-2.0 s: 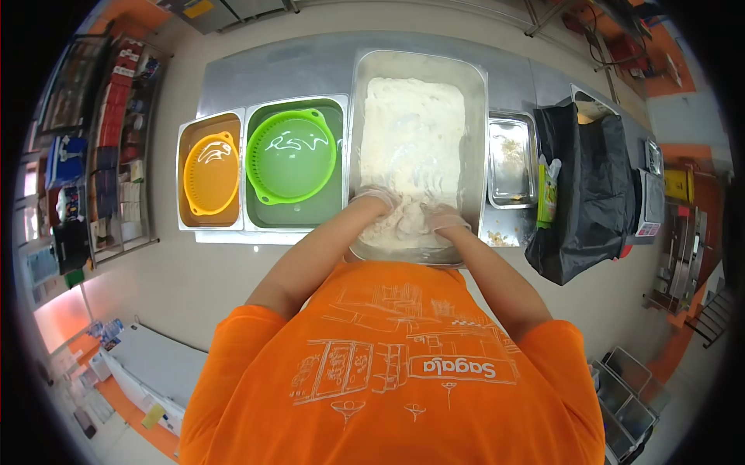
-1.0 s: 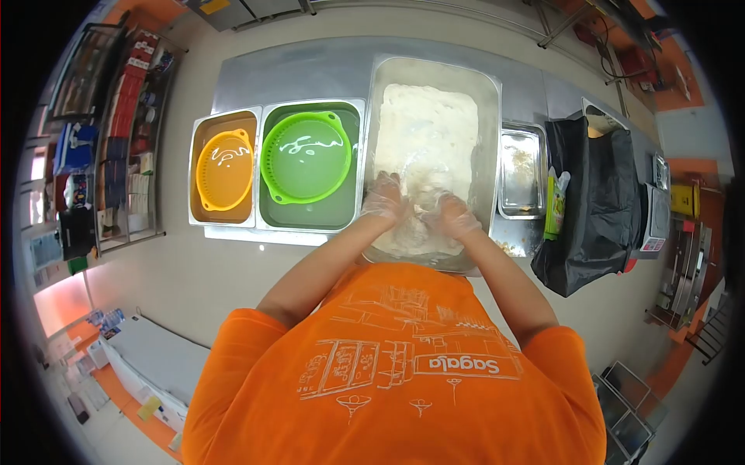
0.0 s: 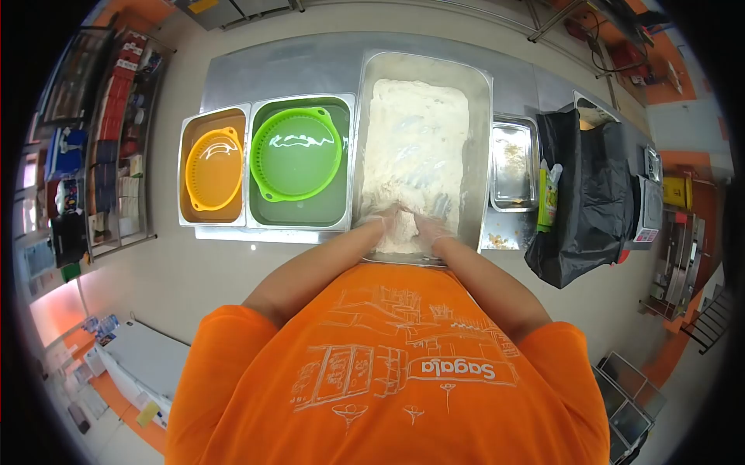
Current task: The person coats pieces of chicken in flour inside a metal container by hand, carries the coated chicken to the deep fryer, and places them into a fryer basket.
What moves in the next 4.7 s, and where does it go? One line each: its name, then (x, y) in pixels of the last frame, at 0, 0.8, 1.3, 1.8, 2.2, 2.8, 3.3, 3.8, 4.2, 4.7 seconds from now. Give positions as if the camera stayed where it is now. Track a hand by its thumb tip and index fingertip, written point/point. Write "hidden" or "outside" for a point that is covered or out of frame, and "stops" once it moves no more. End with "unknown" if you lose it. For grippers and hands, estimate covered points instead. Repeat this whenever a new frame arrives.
bunch of floured chicken pieces: (402, 226) (410, 198) (417, 209) (401, 210) (413, 191) (397, 207) (412, 216) (410, 203) (413, 188) (412, 214)
left hand: (402, 203)/(392, 213) (404, 216)/(384, 199) (405, 197)/(377, 190) (405, 195)/(395, 206) (409, 193)/(388, 194) (406, 164)/(389, 161) (409, 204)/(393, 205) (402, 189)/(385, 196) (405, 223)/(388, 215) (417, 186)/(403, 183)
right hand: (416, 233)/(411, 214) (431, 184)/(439, 182) (426, 200)/(432, 191) (405, 193)/(413, 204) (422, 198)/(444, 199) (396, 199)/(397, 195) (415, 210)/(423, 217) (418, 199)/(432, 195) (433, 170)/(441, 170) (434, 202)/(431, 194)

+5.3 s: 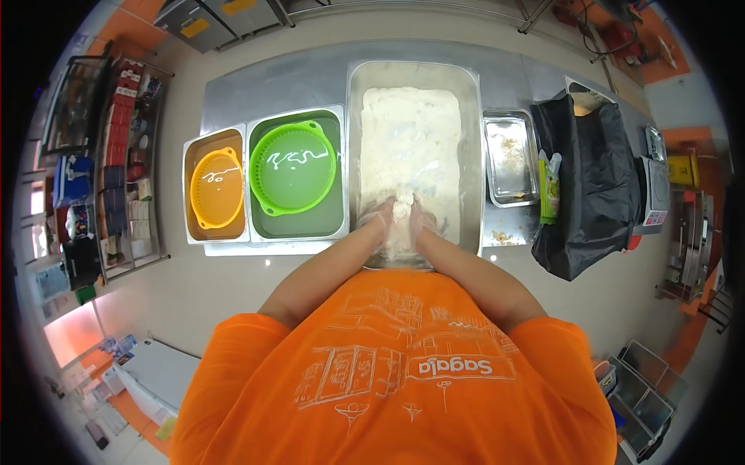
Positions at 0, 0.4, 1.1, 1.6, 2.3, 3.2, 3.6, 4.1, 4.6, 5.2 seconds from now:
bunch of floured chicken pieces: (402, 215) (414, 202) (399, 215) (405, 222) (406, 208) (412, 221) (401, 228) (410, 212) (401, 224) (407, 205)
left hand: (392, 197)/(384, 210) (395, 189)/(382, 178) (394, 174)/(381, 173) (402, 205)/(391, 213) (401, 211)/(382, 205) (395, 207)/(394, 204) (401, 208)/(398, 208) (399, 190)/(392, 177) (404, 213)/(384, 213) (401, 215)/(388, 206)
right hand: (415, 199)/(418, 214) (430, 198)/(444, 200) (407, 206)/(405, 193) (414, 206)/(401, 216) (417, 191)/(434, 192) (420, 200)/(437, 193) (404, 199)/(418, 216) (421, 197)/(441, 188) (408, 219)/(413, 210) (416, 194)/(432, 202)

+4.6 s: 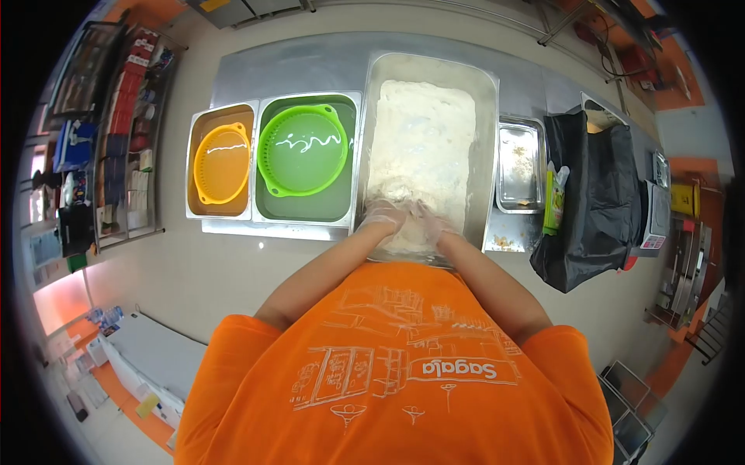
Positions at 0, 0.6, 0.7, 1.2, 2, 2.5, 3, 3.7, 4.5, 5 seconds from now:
bunch of floured chicken pieces: (406, 217) (415, 200) (418, 196) (411, 203) (407, 210) (418, 205) (410, 206) (414, 219) (414, 219) (416, 225)
floured chicken piece: hidden hidden hidden hidden hidden hidden hidden (390, 154) (409, 107) (409, 107)
floured chicken piece: hidden hidden hidden hidden hidden hidden hidden (437, 169) (432, 113) (432, 113)
left hand: (411, 207)/(390, 205) (407, 209)/(394, 198) (409, 206)/(394, 194) (400, 178)/(391, 173) (404, 185)/(389, 192) (388, 194)/(384, 186) (390, 180)/(384, 176) (401, 153)/(396, 145) (413, 171)/(406, 156) (407, 238)/(400, 221)
right hand: (414, 214)/(418, 205) (425, 190)/(440, 200) (430, 200)/(450, 201) (411, 190)/(412, 175) (410, 192)/(423, 203) (446, 206)/(451, 200) (423, 199)/(425, 204) (428, 168)/(437, 168) (433, 154)/(443, 137) (432, 218)/(435, 213)

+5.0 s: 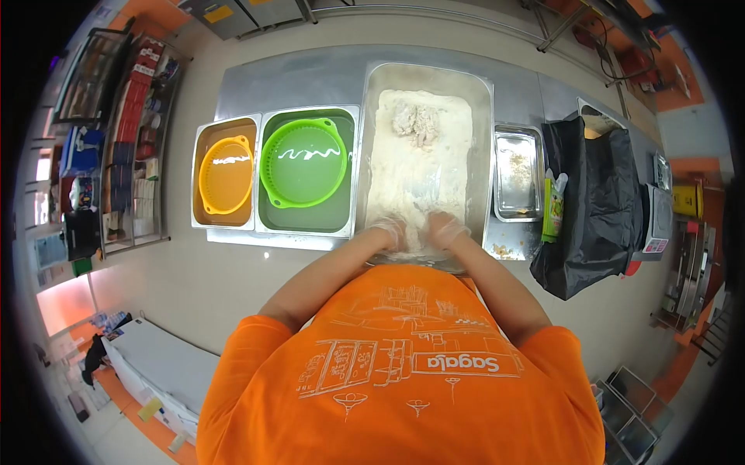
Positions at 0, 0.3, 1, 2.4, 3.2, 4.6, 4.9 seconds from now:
bunch of floured chicken pieces: (413, 235) (421, 222) (422, 225) (431, 147) stops
floured chicken piece: (424, 126) (424, 126) (424, 126) (424, 126) (424, 126) hidden (413, 111)
floured chicken piece: hidden hidden hidden (396, 235) (419, 205) (398, 167) (398, 167)
left hand: (406, 248)/(399, 231) (407, 223)/(400, 203) (411, 220)/(409, 215) (398, 256)/(388, 237) (413, 189)/(411, 190) (361, 193)/(364, 187) (362, 196)/(366, 192)
right hand: (430, 228)/(433, 223) (437, 220)/(448, 213) (444, 214)/(448, 213) (390, 230)/(395, 227) (422, 204)/(433, 200) (402, 115)/(405, 117) (399, 100)/(406, 104)

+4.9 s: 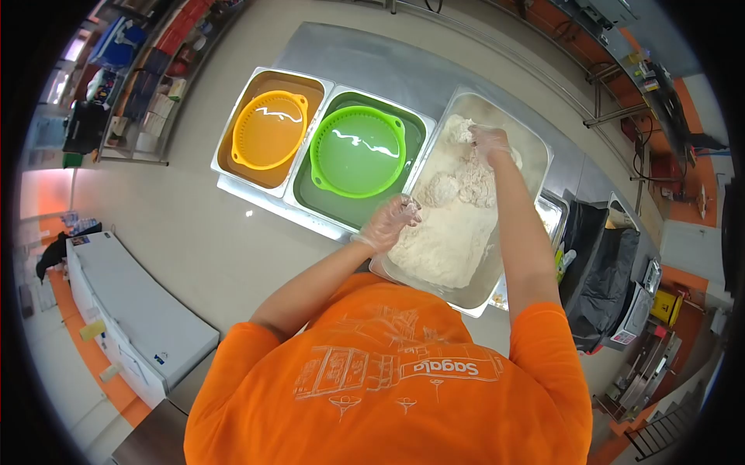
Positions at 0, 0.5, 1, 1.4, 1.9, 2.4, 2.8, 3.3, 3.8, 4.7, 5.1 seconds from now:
bunch of floured chicken pieces: (476, 184) (476, 184) (476, 184) (476, 184) (476, 189) (496, 172) (480, 179) (480, 179) (478, 187) (477, 179) (475, 189)
left hand: (412, 210)/(416, 208) (416, 213)/(417, 210) (417, 213)/(418, 209) (430, 212)/(421, 204) (464, 177)/(457, 171) (487, 167)/(491, 160) (430, 236)/(419, 223) (436, 248)/(427, 238) (466, 181)/(458, 170) (453, 189)/(451, 175) (429, 214)/(427, 203)
right hand: (472, 132)/(474, 138) (485, 152)/(491, 150) (495, 154)/(502, 151) (502, 166)/(508, 171) (480, 189)/(482, 194) (504, 183)/(505, 186) (448, 252)/(454, 260) (440, 235)/(435, 242) (489, 182)/(492, 183) (477, 176)/(485, 180) (468, 217)/(472, 216)

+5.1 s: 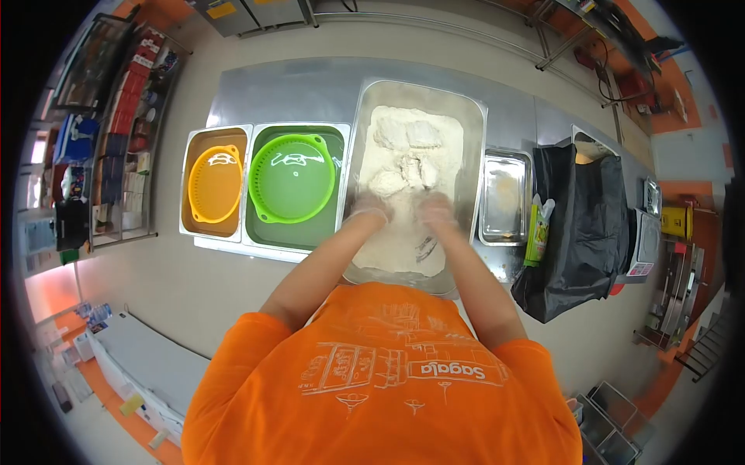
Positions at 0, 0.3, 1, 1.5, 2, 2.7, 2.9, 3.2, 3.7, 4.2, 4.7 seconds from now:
left hand: (382, 212)/(379, 202) (399, 239)/(393, 235) (384, 177)/(379, 168) (394, 162)/(389, 159) (385, 159)/(377, 151) (388, 155)/(382, 150) (404, 160)/(396, 158) (390, 126)/(386, 120) (384, 143)/(380, 139) (384, 125)/(380, 121) (398, 150)/(390, 137)
right hand: (418, 203)/(425, 200) (392, 219)/(395, 229) (436, 170)/(443, 169) (428, 159)/(436, 160) (422, 167)/(436, 166) (421, 166)/(430, 169) (412, 167)/(421, 170) (445, 135)/(452, 137) (418, 143)/(423, 137) (427, 133)/(435, 131) (427, 143)/(439, 135)

